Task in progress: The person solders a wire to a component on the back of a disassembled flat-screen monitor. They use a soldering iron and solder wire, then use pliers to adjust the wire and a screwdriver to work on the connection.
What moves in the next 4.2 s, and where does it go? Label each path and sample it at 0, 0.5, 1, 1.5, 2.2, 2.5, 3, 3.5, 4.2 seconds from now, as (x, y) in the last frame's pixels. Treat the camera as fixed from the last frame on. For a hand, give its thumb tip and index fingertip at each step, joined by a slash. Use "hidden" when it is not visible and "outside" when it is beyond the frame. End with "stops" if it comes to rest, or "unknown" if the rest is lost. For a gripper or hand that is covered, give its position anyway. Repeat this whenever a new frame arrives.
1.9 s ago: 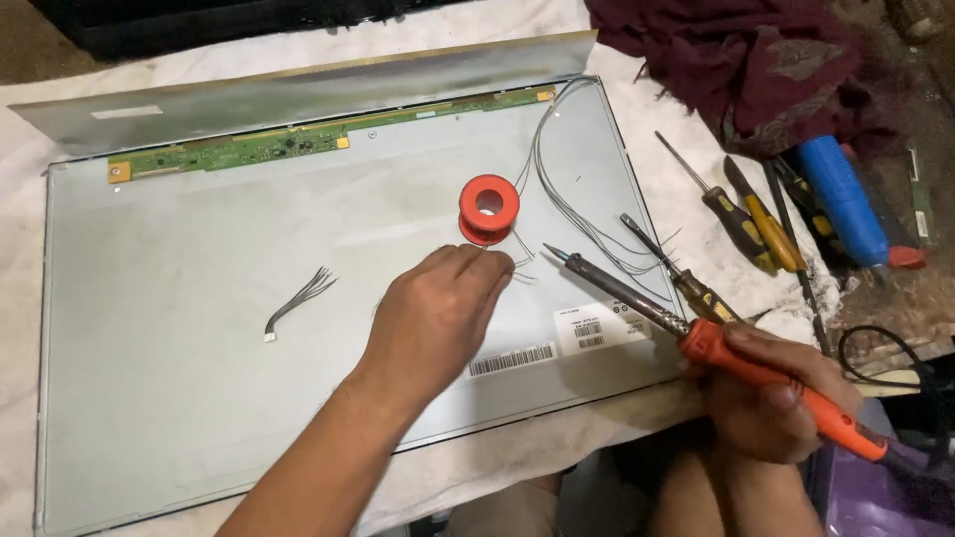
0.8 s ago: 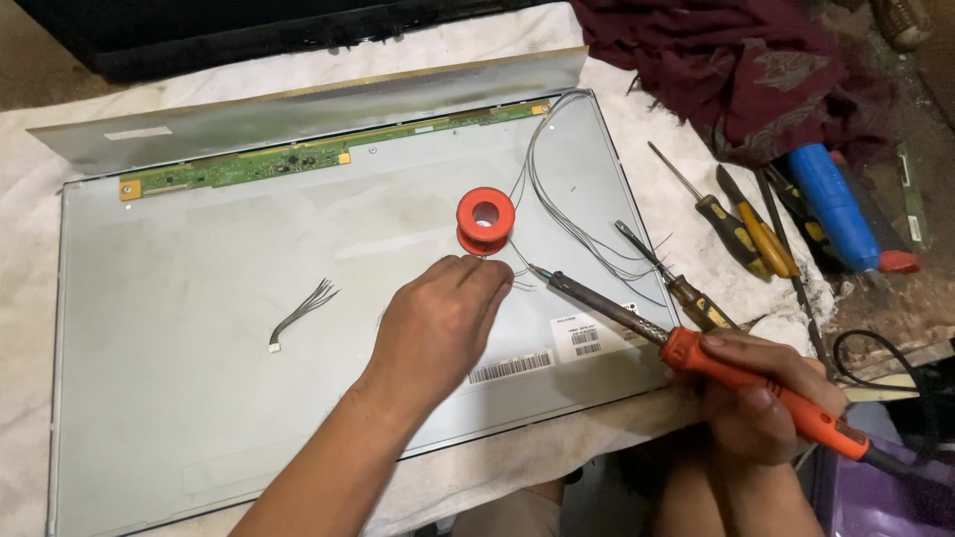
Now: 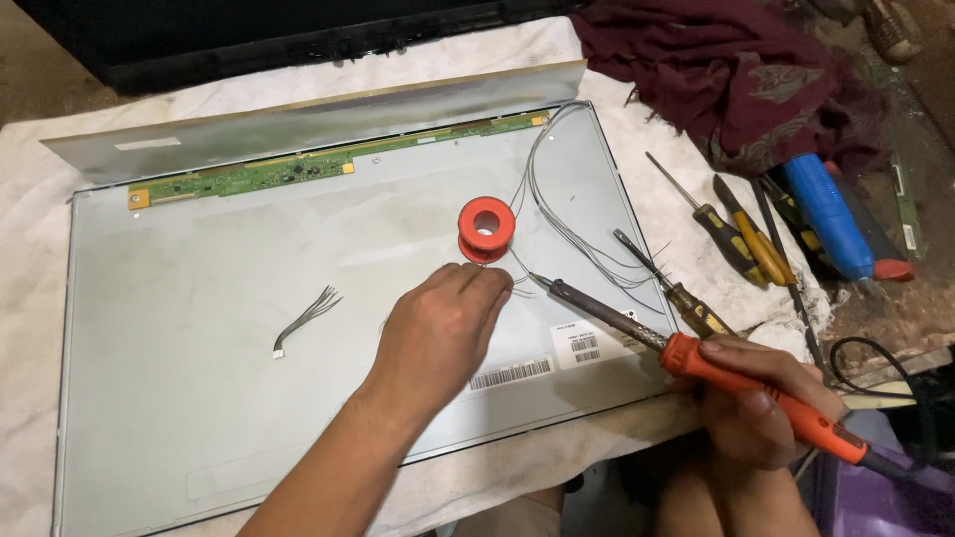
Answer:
orange soldering iron: (683, 357) (679, 353) (676, 351) (674, 351) (677, 346) (748, 336) outside (772, 268) (813, 263)
bunch of thin grey wires: (542, 209) (542, 207) (543, 206) (541, 206) (543, 203) (549, 206) (557, 208) (563, 188) (600, 221)
left hand: (503, 290)/(499, 290) (499, 288)/(493, 291) (498, 287)/(492, 290) (496, 286)/(490, 290) (498, 286)/(495, 288) (501, 289)/(500, 291) (495, 335)/(519, 298) (630, 294)/(633, 280) (610, 300)/(612, 294)
right hand: (748, 397)/(721, 348) (740, 390)/(708, 339) (742, 384)/(708, 342) (731, 386)/(701, 340) (735, 377)/(704, 339) (815, 390)/(787, 335) outside (721, 326)/(744, 279) (749, 311)/(781, 271)

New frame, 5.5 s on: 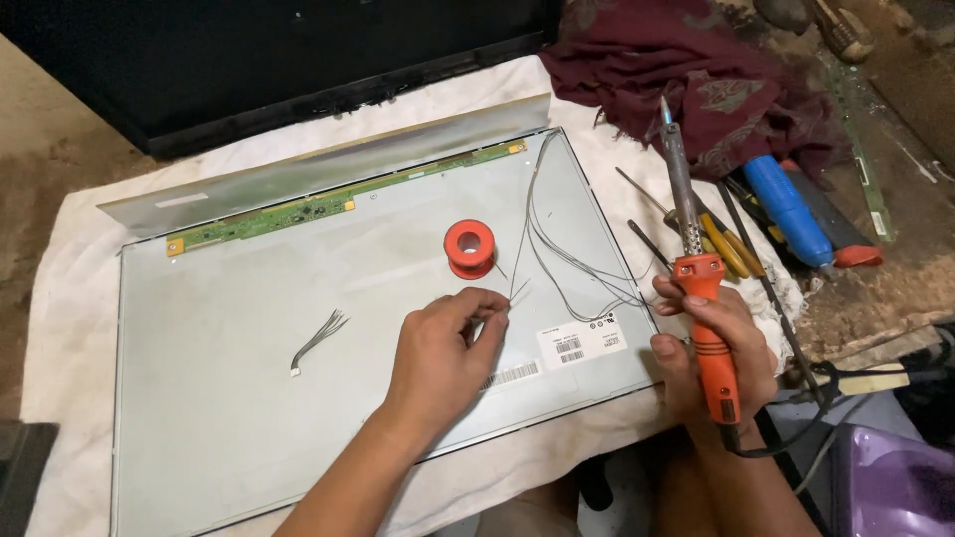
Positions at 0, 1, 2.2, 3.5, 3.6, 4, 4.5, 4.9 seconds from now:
orange soldering iron: (698, 277) (669, 335) (639, 342) stops
left hand: (496, 318)/(502, 309) (487, 303)/(487, 306) (478, 294)/(476, 299) stops
right hand: (653, 333)/(685, 304) (732, 377)/(709, 336) (697, 379)/(667, 334) stops

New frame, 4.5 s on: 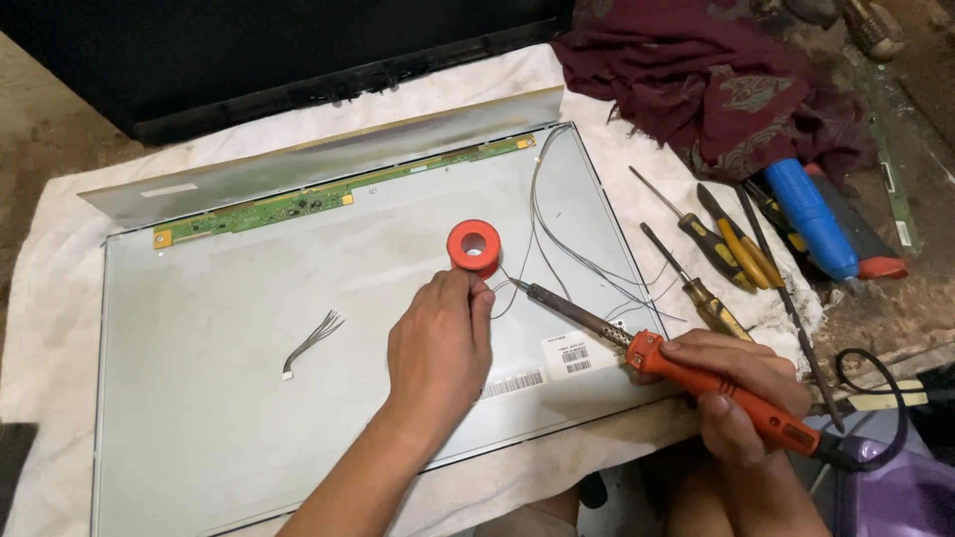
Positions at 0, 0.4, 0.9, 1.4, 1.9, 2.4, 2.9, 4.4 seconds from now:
orange soldering iron: (649, 354) (648, 353) (644, 352) (638, 349) (633, 346) (633, 347) (631, 349) outside
bunch of thin grey wires: (537, 225) (537, 223) (538, 223) (538, 224) (538, 222) (536, 222) (536, 222) (565, 247)
left hand: (481, 296)/(477, 302) (479, 297)/(477, 302) (477, 295)/(478, 299) (475, 292)/(475, 298) (474, 293)/(473, 297) (473, 292)/(473, 295) (471, 293)/(472, 296) (537, 206)/(535, 207)
right hand: (711, 394)/(679, 346) (711, 394)/(677, 347) (707, 391)/(667, 344) (699, 391)/(662, 342) (692, 391)/(659, 342) (694, 386)/(657, 342) (688, 387)/(652, 343) outside

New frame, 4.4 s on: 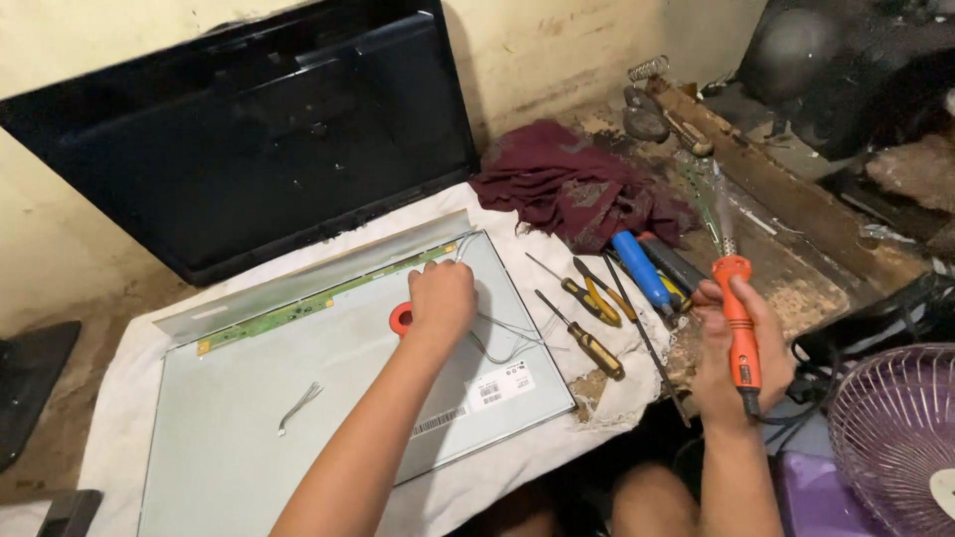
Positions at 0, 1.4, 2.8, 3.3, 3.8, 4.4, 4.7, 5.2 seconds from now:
orange soldering iron: (733, 280) (798, 303) (557, 333) (532, 343) (535, 359) (508, 369) stops
bunch of thin grey wires: (486, 319) (464, 278) (441, 307) stops
left hand: (460, 292)/(461, 293) (541, 321)/(543, 320) (416, 372)/(419, 372) (414, 354)/(418, 363) (419, 352)/(419, 349) stops
right hand: (715, 320)/(733, 283) (786, 355)/(809, 313) (570, 384)/(572, 337) (553, 382)/(554, 348) (556, 380)/(560, 361) (531, 383)/(527, 366) (529, 387)/(521, 367) (525, 386)/(516, 365)

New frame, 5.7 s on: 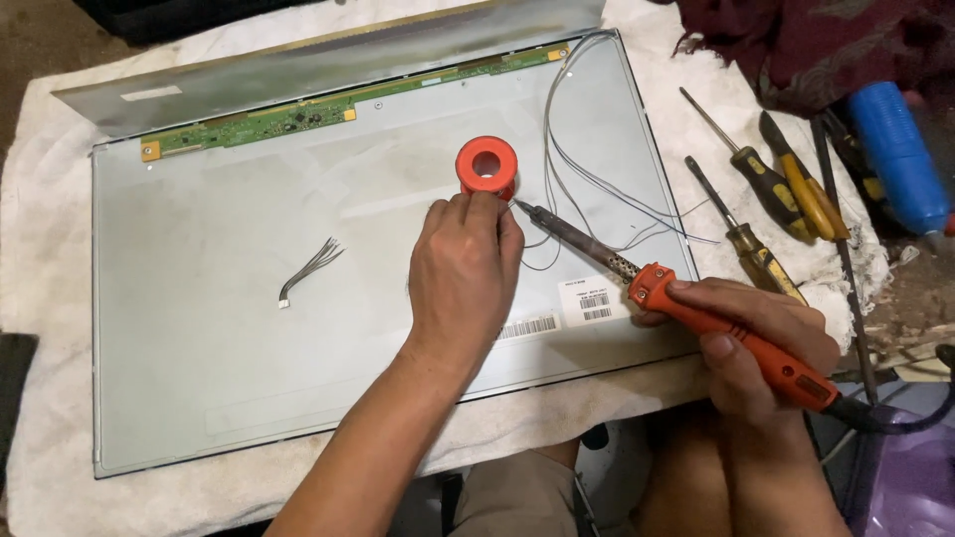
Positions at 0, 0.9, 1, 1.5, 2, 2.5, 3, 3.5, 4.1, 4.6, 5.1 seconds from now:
orange soldering iron: (657, 289) (666, 287) (663, 286) (653, 285) (654, 285) (652, 282) (652, 282) (649, 284) (691, 280) outside outside
left hand: (497, 214)/(495, 217) (488, 223)/(489, 238) (489, 224)/(489, 239) (490, 221)/(492, 236) (493, 219)/(494, 232) (491, 216)/(492, 229) (490, 215)/(492, 228) (490, 214)/(490, 231) (496, 223)/(500, 236) (517, 251)/(519, 247) (532, 266)/(530, 273)
right hand: (707, 333)/(673, 288) (719, 331)/(681, 285) (712, 330)/(678, 285) (705, 327)/(670, 283) (702, 326)/(669, 282) (700, 326)/(669, 282) (695, 327)/(668, 280) (692, 326)/(667, 281) (733, 329)/(705, 276) outside outside

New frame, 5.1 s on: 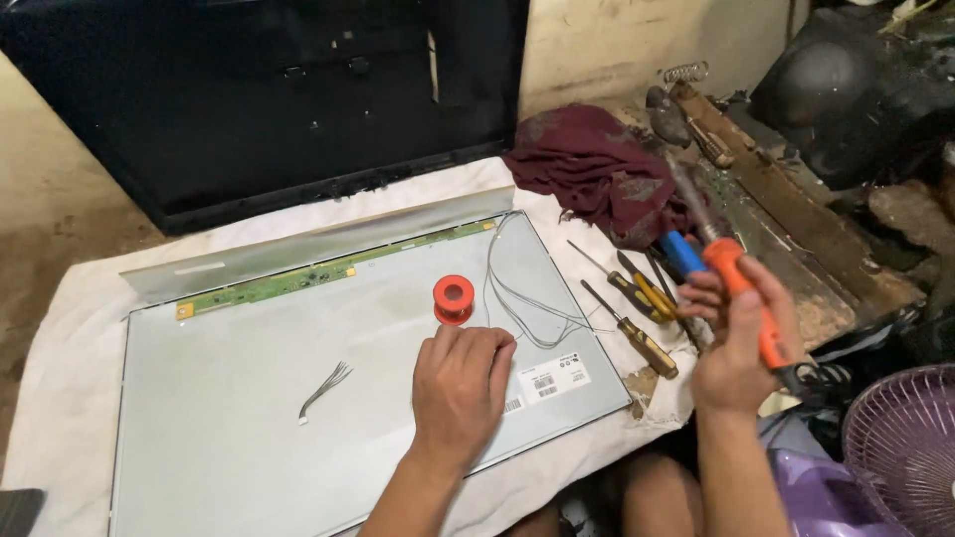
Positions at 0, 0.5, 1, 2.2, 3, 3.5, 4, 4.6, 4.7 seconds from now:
orange soldering iron: (727, 263) (704, 294) (720, 302) (679, 336) (699, 326) (723, 321) (735, 318) (765, 318) (764, 318)
red solder spool: (454, 298) (454, 298) (465, 302) (647, 413) (560, 363) (520, 341) (531, 334) (549, 323) (549, 323)
left hand: (505, 345)/(504, 349) (495, 345)/(491, 313) (483, 313)/(479, 272) (647, 433)/(678, 412) (495, 362)/(503, 355) (548, 351)/(507, 315) (476, 332)/(471, 324) (602, 312)/(587, 278) (623, 299)/(608, 300)
right hand: (747, 289)/(743, 262) (704, 330)/(709, 301) (720, 336)/(715, 305) (664, 377)/(677, 359) (661, 363)/(690, 348) (686, 361)/(716, 342) (701, 364)/(725, 340) (726, 356)/(755, 336) (728, 355)/(755, 336)

